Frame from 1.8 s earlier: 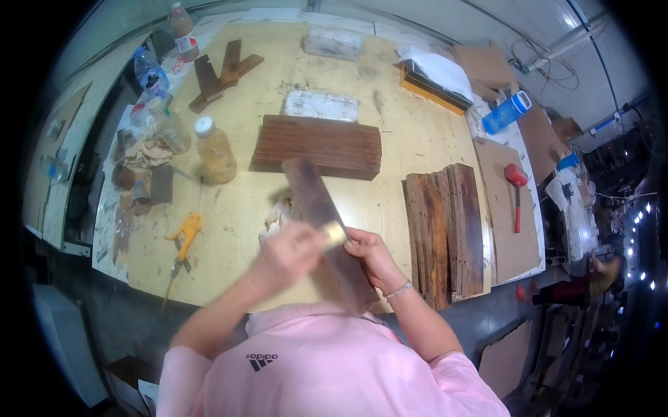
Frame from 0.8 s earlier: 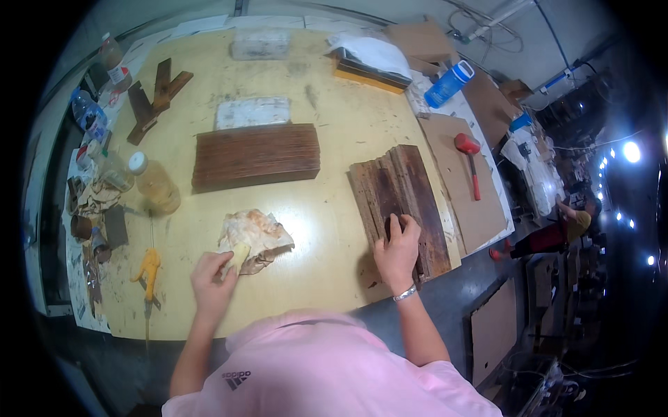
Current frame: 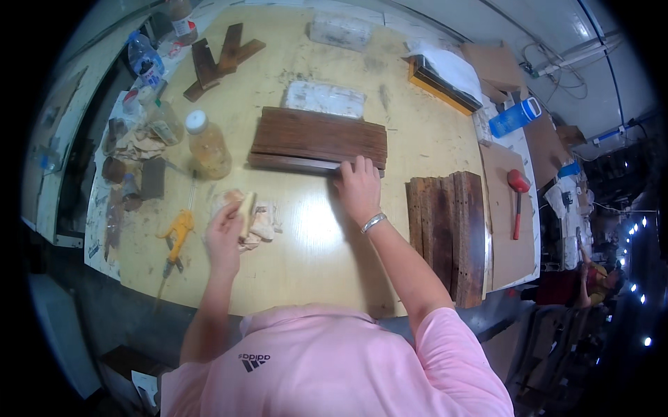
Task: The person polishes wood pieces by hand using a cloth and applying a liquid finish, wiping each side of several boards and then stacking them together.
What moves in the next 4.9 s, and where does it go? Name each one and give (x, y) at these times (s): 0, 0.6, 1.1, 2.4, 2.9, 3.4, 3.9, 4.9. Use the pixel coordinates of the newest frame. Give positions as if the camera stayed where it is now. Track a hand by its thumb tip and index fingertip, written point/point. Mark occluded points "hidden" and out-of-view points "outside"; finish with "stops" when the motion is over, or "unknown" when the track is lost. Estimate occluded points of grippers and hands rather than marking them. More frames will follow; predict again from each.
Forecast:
pale yellow applicator block: (247, 212) (262, 231) (293, 202) (260, 195) (257, 197) (286, 198) (281, 202) (246, 242)
dark brown wooden board: (311, 165) (316, 182) (325, 217) (334, 252) (356, 240) (352, 254) (392, 240) (435, 227)
left hand: (239, 218)/(240, 205) (256, 240)/(257, 224) (290, 225)/(288, 199) (251, 214)/(251, 193) (247, 212)/(246, 192) (284, 212)/(278, 193) (274, 219)/(271, 200) (240, 250)/(239, 235)
right hand: (340, 182)/(344, 168) (337, 195)/(341, 195) (345, 236)/(344, 246) (361, 278)/(368, 277) (364, 267)/(356, 281) (359, 284)/(351, 299) (396, 277)/(412, 254) (334, 169)/(343, 129)

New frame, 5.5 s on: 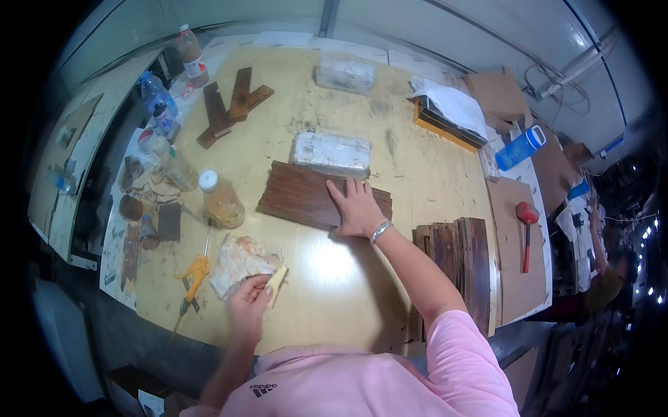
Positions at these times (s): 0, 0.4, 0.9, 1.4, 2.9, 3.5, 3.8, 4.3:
pale yellow applicator block: (277, 281) (289, 273) (250, 272) (257, 284) (305, 267) (329, 271) (251, 201) (289, 221)
reddish brown wooden board: hidden hidden hidden (339, 243) (339, 290) (329, 283) (331, 306) (356, 311)
small stack of wooden boards: (324, 199) (317, 214) (310, 245) (331, 254) (333, 288) stops
left hand: (270, 290)/(269, 278) (279, 278)/(279, 267) (244, 278)/(245, 264) (248, 290)/(250, 276) (293, 282)/(292, 261) (316, 286)/(321, 270) (252, 222)/(245, 201) (279, 241)/(275, 219)
right hand: (336, 231)/(332, 181) (324, 247)/(326, 197) (315, 269)/(326, 220) (344, 249)/(348, 233) (356, 299)/(351, 293) (331, 294)/(314, 299) (341, 315)/(325, 327) (385, 317)/(347, 332)

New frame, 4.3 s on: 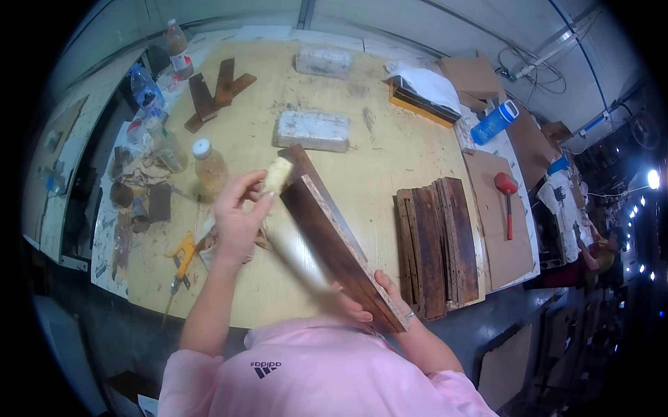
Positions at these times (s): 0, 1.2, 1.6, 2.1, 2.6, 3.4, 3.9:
pale yellow applicator block: (276, 177) (251, 231) (304, 210) (341, 278) (258, 180) (378, 303) (248, 171)
reddish brown wooden board: (343, 255) (431, 251) stops
reddish brown wooden board: (324, 201) (320, 207) (333, 203) (336, 202) (322, 248) (335, 232) (326, 263)
left hand: (267, 197)/(263, 176) (248, 240)/(245, 224) (295, 226)/(295, 200) (325, 287)/(335, 266) (251, 191)/(249, 168) (353, 306)/(369, 284) (244, 189)/(241, 170)
right hand: (373, 268)/(337, 287) (331, 240)/(348, 221) (348, 227)/(344, 214) (351, 229)/(346, 211) (359, 278)/(354, 256) (341, 256)/(325, 242) (348, 285)/(322, 286)

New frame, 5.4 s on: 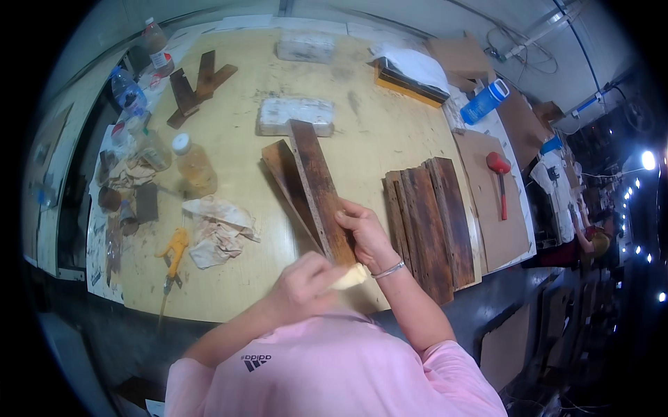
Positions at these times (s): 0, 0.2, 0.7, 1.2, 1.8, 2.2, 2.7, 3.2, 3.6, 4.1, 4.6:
pale yellow applicator block: (351, 277) (310, 228) (233, 157) (332, 241) (245, 178) (166, 212) (162, 220) stops
stained white cloth: (220, 230) (220, 230) (220, 230) (220, 230) (220, 230) (220, 230) (224, 222) (283, 269) (268, 225) stops
mottled brown wooden board: (323, 195) (321, 208) (311, 240) (316, 226) (324, 243) (340, 238) (319, 215) (356, 189) (341, 176) (316, 188) (408, 211)
left hand: (328, 283)/(340, 264) (299, 243)/(306, 219) (234, 177)/(232, 156) (318, 252)/(329, 234) (244, 191)/(238, 172) (171, 221)/(160, 208) (240, 207)/(240, 192) (295, 274)/(297, 260) (273, 232)/(274, 221) (288, 255)/(293, 261) (298, 264)/(305, 264)
right hand: (336, 213)/(328, 199) (335, 225)/(327, 210) (344, 260)/(335, 237) (323, 249)/(304, 245) (353, 247)/(315, 260) (383, 240)/(332, 253) (342, 218)/(308, 227) (376, 194)/(338, 202) (339, 204)/(325, 186) (310, 223)/(299, 205) (397, 256)/(416, 220)

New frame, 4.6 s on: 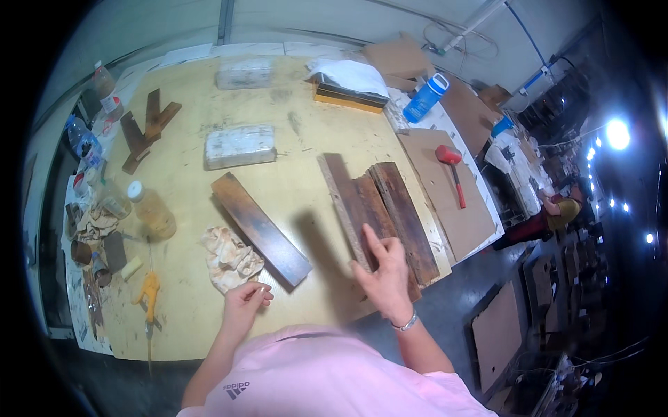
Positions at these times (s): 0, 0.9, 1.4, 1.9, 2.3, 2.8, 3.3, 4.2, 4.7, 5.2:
stained white cloth: (232, 257) (232, 257) (232, 257) (232, 257) (232, 257) (243, 264) (265, 252) (258, 245) (282, 268) (173, 237)
mottled brown wooden board: (355, 221) (355, 246) (353, 244) (380, 238) (394, 233) stops
orange-brown wooden board: (262, 229) (262, 229) (262, 229) (262, 229) (262, 229) (261, 231) (254, 239) (277, 251) (277, 225) (273, 251)
large stack of wooden boards: (390, 227) (369, 239) (363, 240) (378, 237) (386, 234) stops
left hand: (263, 290)/(270, 289) (327, 241)/(331, 251) (339, 231)/(349, 239) (350, 225)/(357, 233) (343, 232)/(342, 237) (234, 260)/(232, 241) (260, 272)/(260, 252) (267, 266)/(267, 244) (291, 288)/(290, 263) (214, 238)/(213, 220)
right hand: (353, 265)/(365, 227) (411, 226)/(389, 231) (404, 227)/(378, 228) (413, 224)/(380, 221) (420, 221)/(406, 219) (312, 285)/(314, 255) (284, 276)/(296, 251) (311, 264)/(287, 273) (306, 241)/(282, 244) (308, 278)/(288, 288)

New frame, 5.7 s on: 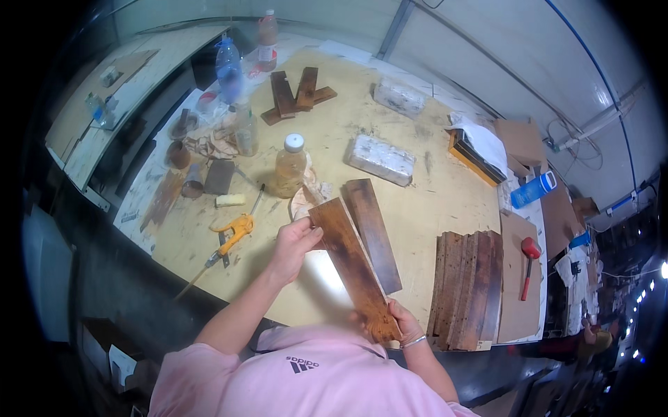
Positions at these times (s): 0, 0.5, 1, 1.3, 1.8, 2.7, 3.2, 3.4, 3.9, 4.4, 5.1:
pale yellow applicator block: (231, 199) (231, 199) (233, 200) (235, 200) (340, 211) (368, 279) (370, 309) (348, 254) (367, 279) (316, 184) (316, 234)
orange-brown wooden board: (354, 269) (339, 256) (363, 260) (358, 258) (362, 244) (419, 229) (424, 241) (422, 243) (398, 244) (371, 271) (485, 282)
left hand: (321, 229)/(331, 222) (306, 235)/(313, 226) (226, 205)/(228, 194) (227, 208)/(229, 195) (333, 225)/(342, 205) (353, 293)/(367, 279) (359, 318)/(372, 305) (341, 265)/(347, 249) (351, 291)/(366, 277) (312, 196)/(316, 179) (310, 246)/(314, 232)
right hand: (390, 302)/(361, 301) (354, 311)/(373, 276) (368, 290)/(365, 285) (364, 284)/(362, 281) (375, 270)/(372, 277) (411, 245)/(411, 243) (417, 247)/(420, 239) (416, 250)/(421, 240) (404, 259)/(404, 246) (382, 303)/(388, 279) (479, 296)/(497, 289)

